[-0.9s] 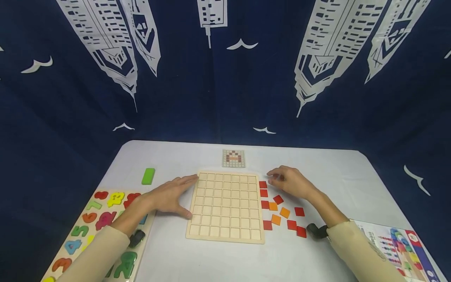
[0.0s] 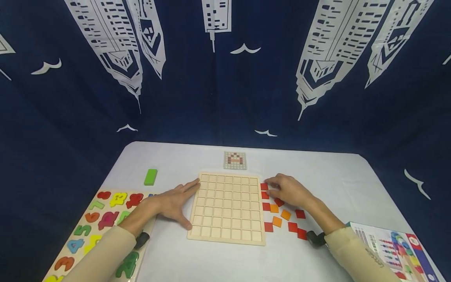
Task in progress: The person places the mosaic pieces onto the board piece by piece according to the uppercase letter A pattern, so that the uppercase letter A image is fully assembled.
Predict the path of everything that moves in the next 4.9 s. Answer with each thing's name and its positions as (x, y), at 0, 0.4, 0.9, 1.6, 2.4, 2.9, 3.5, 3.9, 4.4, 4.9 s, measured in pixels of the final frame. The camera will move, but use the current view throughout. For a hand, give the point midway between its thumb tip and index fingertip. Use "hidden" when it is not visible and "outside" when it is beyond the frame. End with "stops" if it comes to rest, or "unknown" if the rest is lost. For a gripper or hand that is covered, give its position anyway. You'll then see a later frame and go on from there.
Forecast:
red square mosaic tile: (264, 186) (264, 187) (264, 187) (264, 187) (261, 187) (251, 184) (236, 182) (230, 180) stops
right hand: (271, 188) (269, 188) (269, 188) (268, 188) (264, 184) (255, 183) (241, 180) (236, 178) stops

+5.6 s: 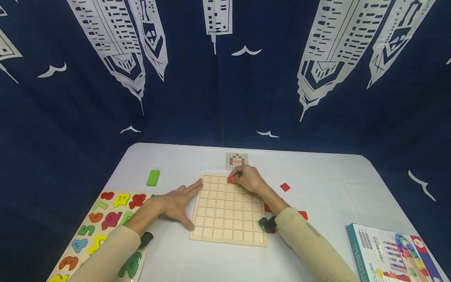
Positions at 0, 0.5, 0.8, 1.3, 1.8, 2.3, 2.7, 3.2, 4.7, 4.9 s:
right hand: (236, 178) (236, 179) (236, 179) (243, 177) (262, 176) (274, 184) (271, 195) (270, 197) (269, 193) (269, 190)

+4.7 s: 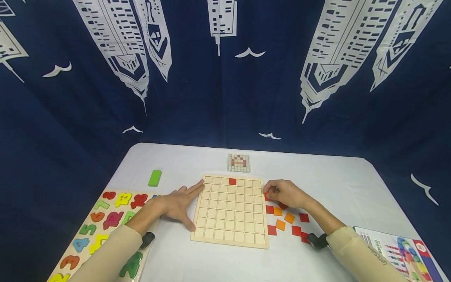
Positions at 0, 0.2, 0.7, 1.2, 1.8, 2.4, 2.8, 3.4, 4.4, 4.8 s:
red square mosaic tile: (267, 197) (267, 195) (258, 194) (241, 192) (228, 188) (223, 188) stops
right hand: (270, 195) (270, 192) (261, 190) (245, 188) (232, 185) (227, 185) (227, 185) (228, 185) (228, 185) (232, 184)

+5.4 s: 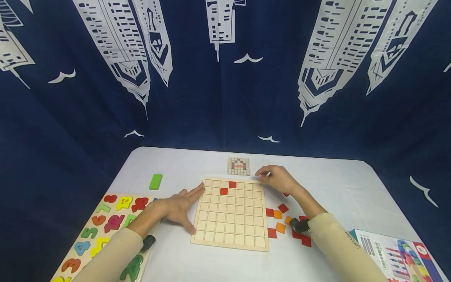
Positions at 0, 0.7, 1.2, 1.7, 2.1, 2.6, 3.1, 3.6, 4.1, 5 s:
red square mosaic tile: (286, 194) (286, 194) (285, 191) (285, 190) (285, 190) (284, 189) (282, 189) (276, 190) (267, 191) (246, 191)
right hand: (262, 177) (285, 182) (287, 189) (288, 191) (288, 192) (286, 193) (285, 192) (277, 189) (270, 189) (249, 189)

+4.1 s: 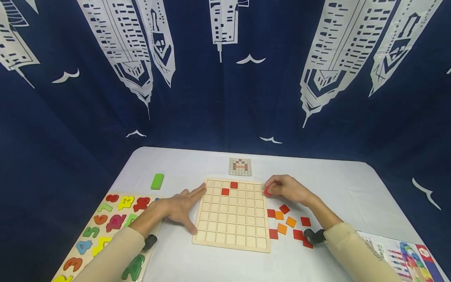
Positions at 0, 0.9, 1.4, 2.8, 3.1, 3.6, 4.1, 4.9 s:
red square mosaic tile: (268, 192) (248, 192) (243, 193) stops
right hand: (271, 190) (251, 189) (247, 191) (245, 191) (245, 191) (245, 192) (245, 191) (256, 194)

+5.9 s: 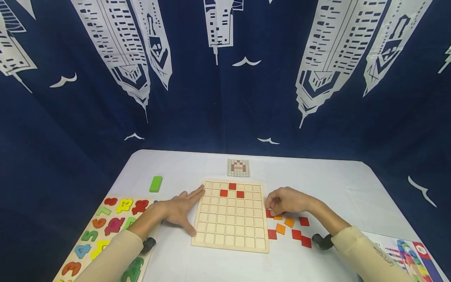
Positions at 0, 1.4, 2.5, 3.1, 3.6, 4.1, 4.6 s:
red square mosaic tile: (270, 214) (269, 212) (267, 210) (262, 207) (252, 207) (243, 206) (234, 205)
right hand: (274, 212) (273, 214) (270, 209) (265, 207) (255, 204) (246, 203) (239, 202)

